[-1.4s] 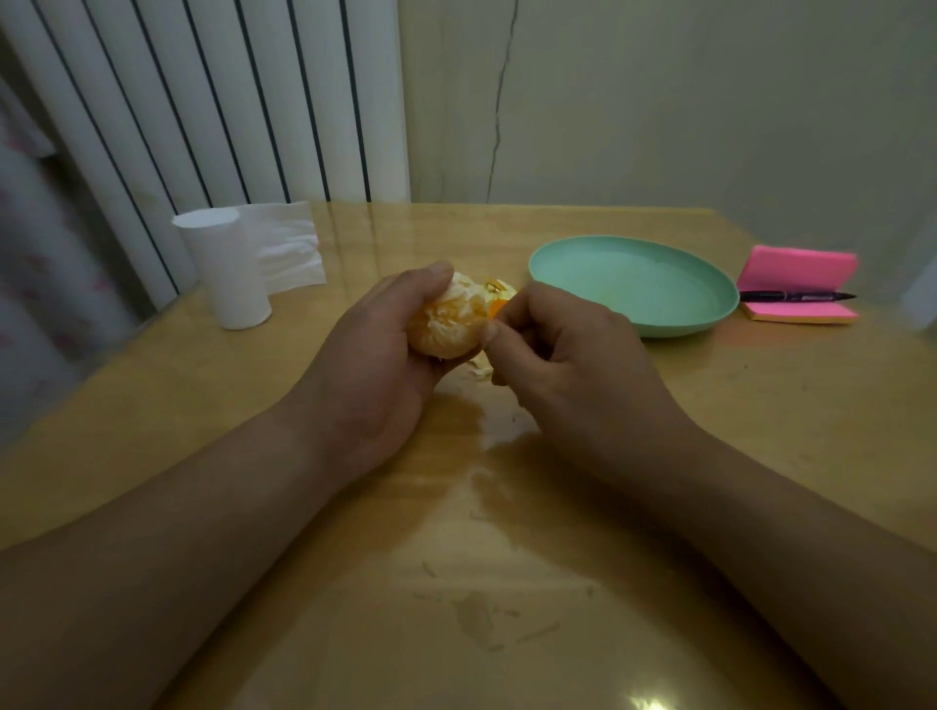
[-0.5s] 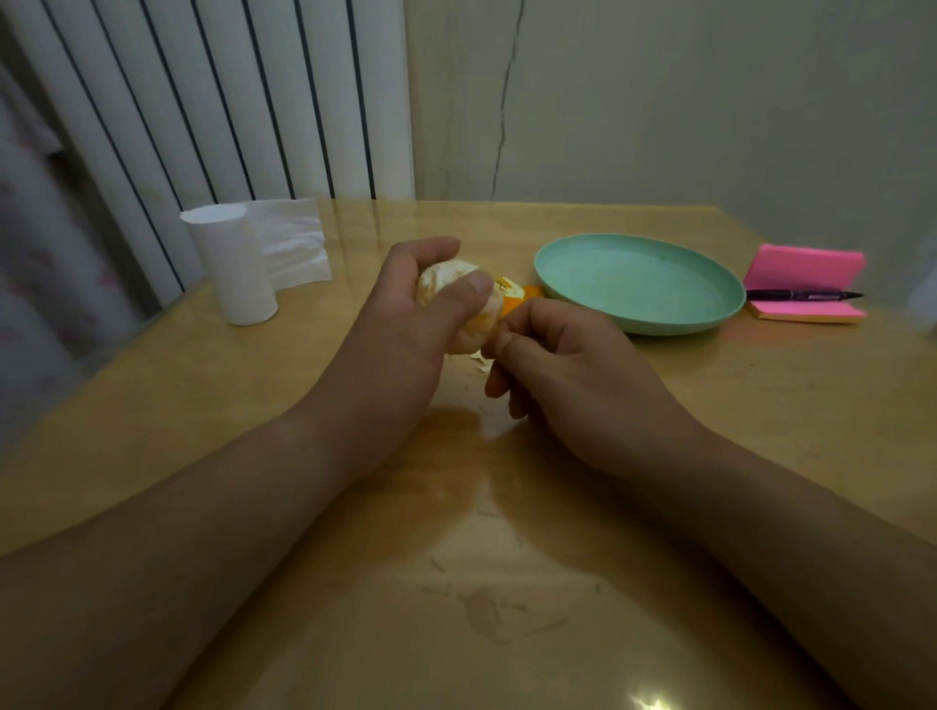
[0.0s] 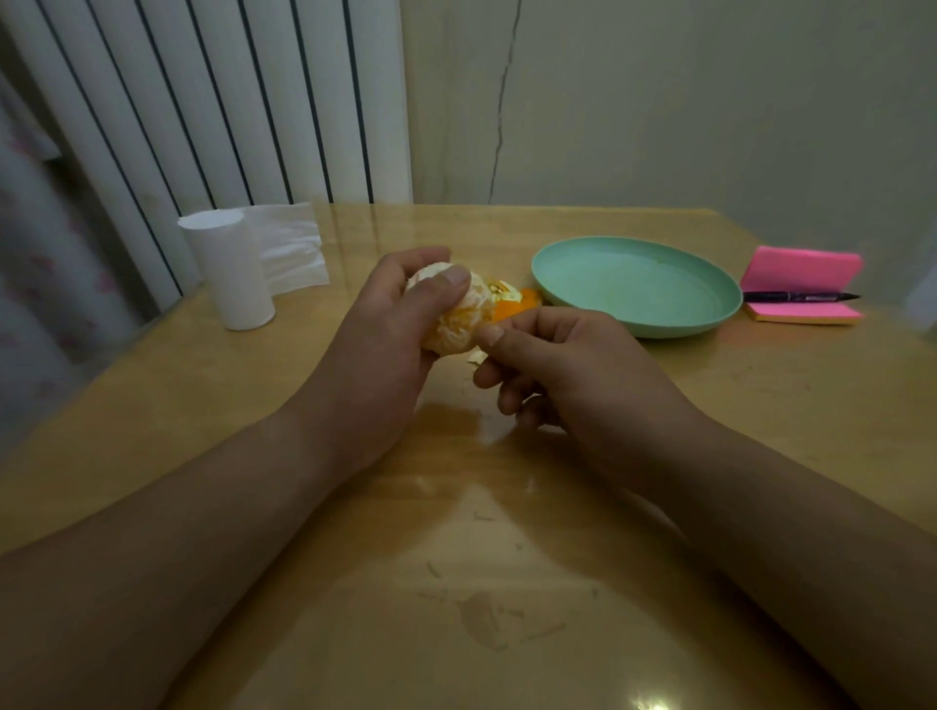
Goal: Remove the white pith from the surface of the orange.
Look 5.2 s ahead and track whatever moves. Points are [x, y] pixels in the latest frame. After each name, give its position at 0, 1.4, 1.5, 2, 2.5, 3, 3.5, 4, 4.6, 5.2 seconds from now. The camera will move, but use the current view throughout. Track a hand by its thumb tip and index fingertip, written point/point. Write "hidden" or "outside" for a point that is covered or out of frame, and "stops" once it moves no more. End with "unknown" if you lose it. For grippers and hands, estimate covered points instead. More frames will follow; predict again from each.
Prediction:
peeled orange: [449, 309] [472, 308] [473, 311] [464, 327] [450, 320] [429, 321] [441, 328] [456, 333] [460, 328] [450, 326]
left hand: [457, 273]/[460, 257] [498, 297]/[472, 227] [493, 292]/[468, 231] [469, 285]/[477, 284] [446, 273]/[481, 293] [427, 274]/[445, 293] [442, 287]/[466, 299] [480, 292]/[471, 305] [456, 286]/[486, 302] [447, 281]/[482, 296]
right hand: [486, 336]/[485, 358] [489, 345]/[480, 363] [491, 351]/[488, 363] [496, 363]/[511, 368] [503, 359]/[504, 357] [510, 351]/[491, 356] [477, 346]/[489, 346] [487, 353]/[486, 363] [501, 354]/[510, 358] [499, 344]/[499, 350]

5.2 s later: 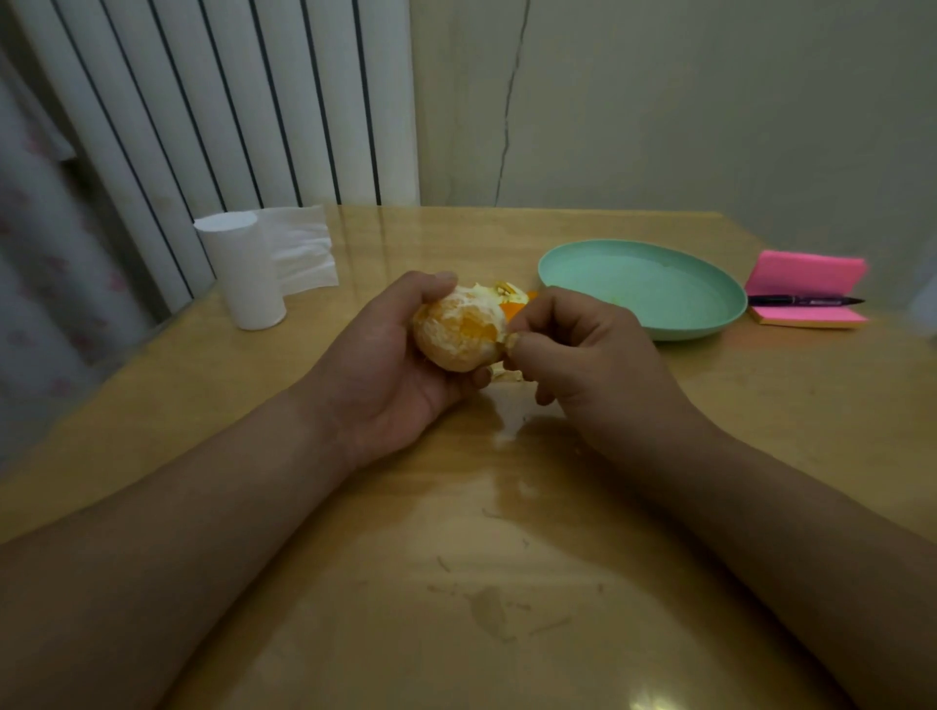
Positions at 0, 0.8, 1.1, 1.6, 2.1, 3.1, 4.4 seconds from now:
peeled orange: [460, 328] [435, 318] [431, 322] [435, 324] [438, 325] [456, 336] [472, 331]
left hand: [457, 283]/[490, 299] [430, 277]/[472, 306] [425, 278]/[465, 307] [430, 280]/[464, 308] [435, 280]/[461, 308] [459, 290]/[488, 307] [465, 290]/[490, 301]
right hand: [508, 346]/[507, 352] [527, 346]/[530, 354] [523, 348]/[507, 345] [515, 345]/[517, 366] [533, 358]/[504, 350] [501, 339]/[503, 343] [517, 340]/[523, 344]

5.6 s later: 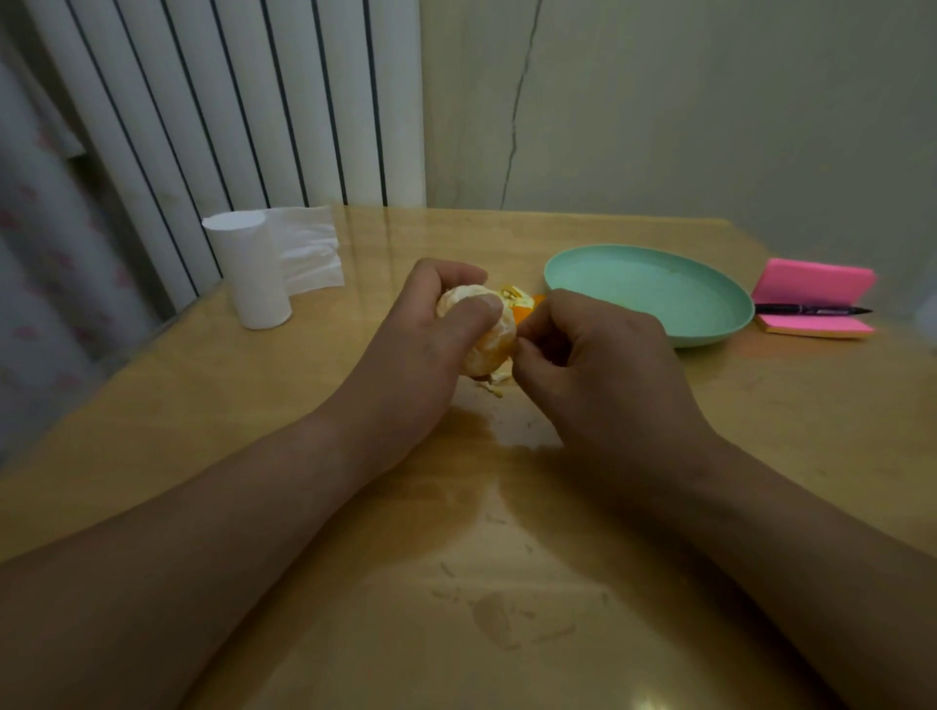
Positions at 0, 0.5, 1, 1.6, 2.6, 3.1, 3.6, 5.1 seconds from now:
peeled orange: [477, 331] [481, 329] [458, 328] [472, 342] [470, 343] [486, 345] [471, 334] [454, 331]
left hand: [494, 301]/[496, 281] [466, 287]/[495, 283] [447, 275]/[487, 306] [466, 281]/[485, 303] [467, 282]/[479, 302] [480, 288]/[488, 305] [460, 285]/[498, 305] [448, 284]/[475, 297]
right hand: [513, 342]/[518, 345] [532, 332]/[540, 340] [510, 332]/[513, 335] [509, 350]/[515, 362] [510, 350]/[507, 345] [517, 354]/[532, 359] [520, 351]/[526, 359] [516, 345]/[528, 360]

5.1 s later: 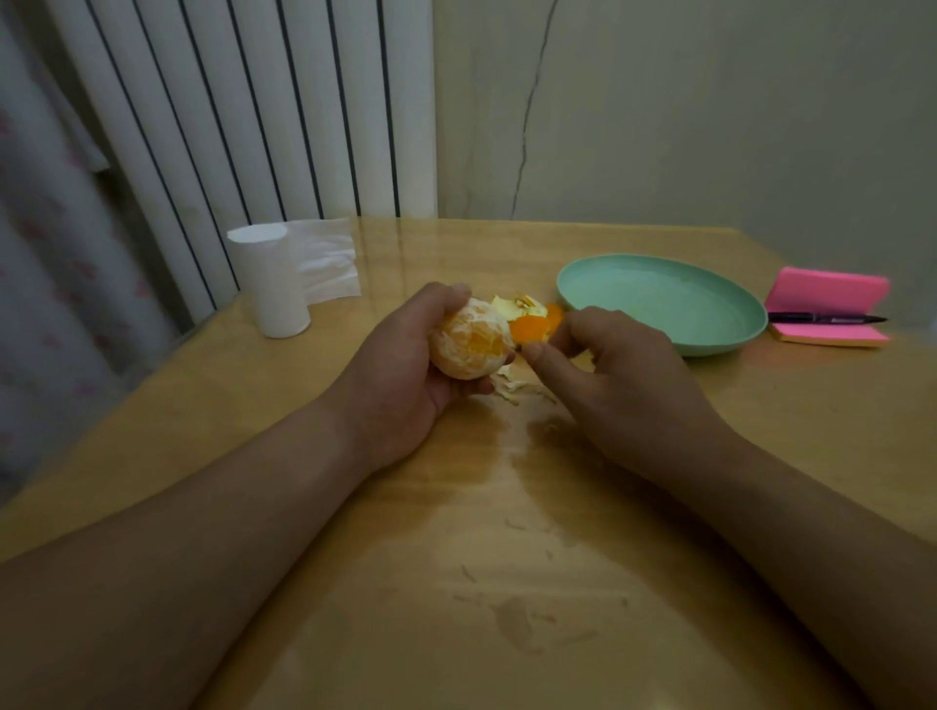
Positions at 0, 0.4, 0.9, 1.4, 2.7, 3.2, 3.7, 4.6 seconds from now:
peeled orange: [471, 340] [483, 336] [493, 348] [504, 352] [497, 346] [502, 339] [509, 328] [481, 339]
left hand: [465, 294]/[492, 307] [482, 279]/[503, 306] [512, 292]/[517, 315] [518, 292]/[523, 328] [502, 290]/[518, 316] [518, 293]/[526, 307] [518, 287]/[527, 287] [473, 332]/[493, 307]
right hand: [532, 354]/[544, 368] [544, 335]/[542, 328] [531, 342]/[537, 343] [543, 337]/[550, 342] [540, 341]/[539, 344] [539, 343]/[550, 344] [545, 330]/[557, 329] [534, 356]/[523, 352]

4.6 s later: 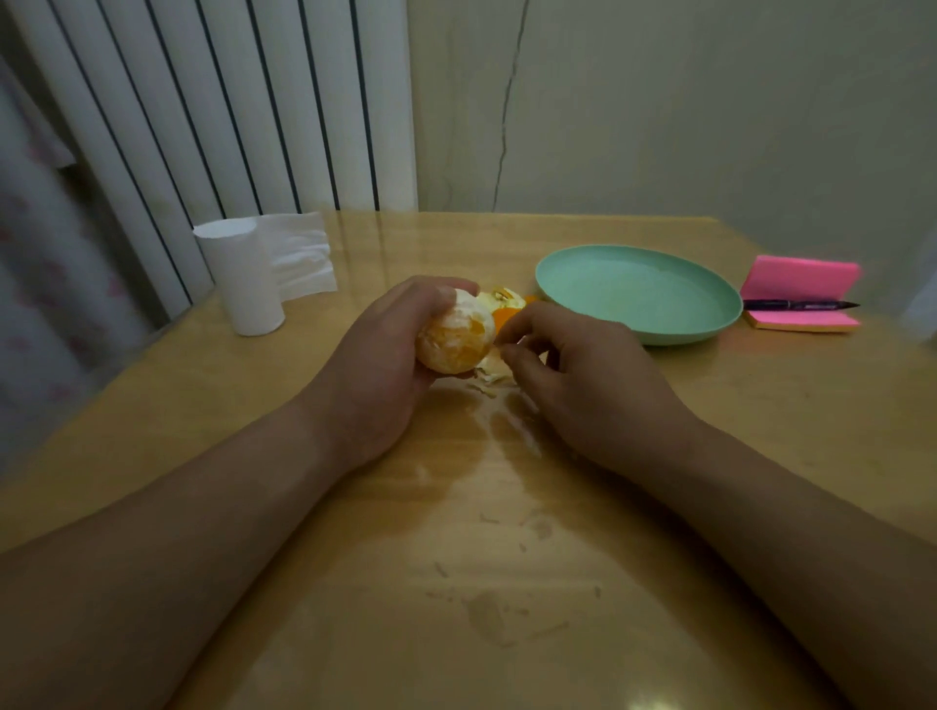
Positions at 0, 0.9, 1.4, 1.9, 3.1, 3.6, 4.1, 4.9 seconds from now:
peeled orange: [455, 332] [464, 341] [472, 345] [463, 340] [459, 334] [461, 331] [470, 330] [469, 342]
left hand: [447, 325]/[467, 300] [478, 307]/[488, 297] [480, 312]/[497, 306] [453, 311]/[486, 304] [444, 298]/[482, 301] [460, 298]/[473, 291] [466, 306]/[482, 292] [467, 301]/[478, 290]
right hand: [508, 348]/[498, 344] [500, 344]/[503, 343] [505, 349]/[519, 355] [517, 322]/[511, 332] [531, 324]/[526, 347] [497, 337]/[501, 353] [512, 348]/[509, 361] [506, 340]/[506, 345]

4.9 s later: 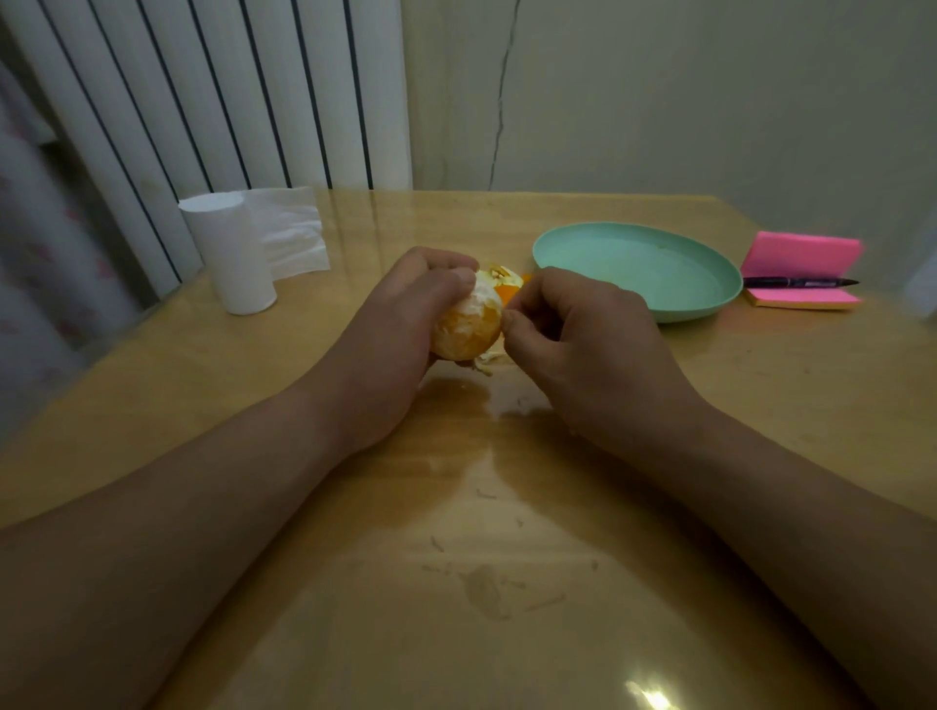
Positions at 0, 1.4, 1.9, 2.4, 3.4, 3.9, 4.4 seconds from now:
peeled orange: [466, 318] [474, 308] [477, 300] [486, 297] [465, 306] [471, 312] [453, 304]
left hand: [463, 275]/[475, 265] [480, 286]/[477, 272] [476, 281]/[469, 264] [472, 280]/[480, 277] [461, 304]/[467, 275] [473, 305]/[486, 283] [445, 270]/[473, 287]
right hand: [503, 315]/[503, 321] [504, 319]/[509, 321] [504, 309]/[512, 311] [519, 302]/[528, 306] [511, 303]/[507, 319] [534, 291]/[532, 311] [530, 333]/[500, 324]

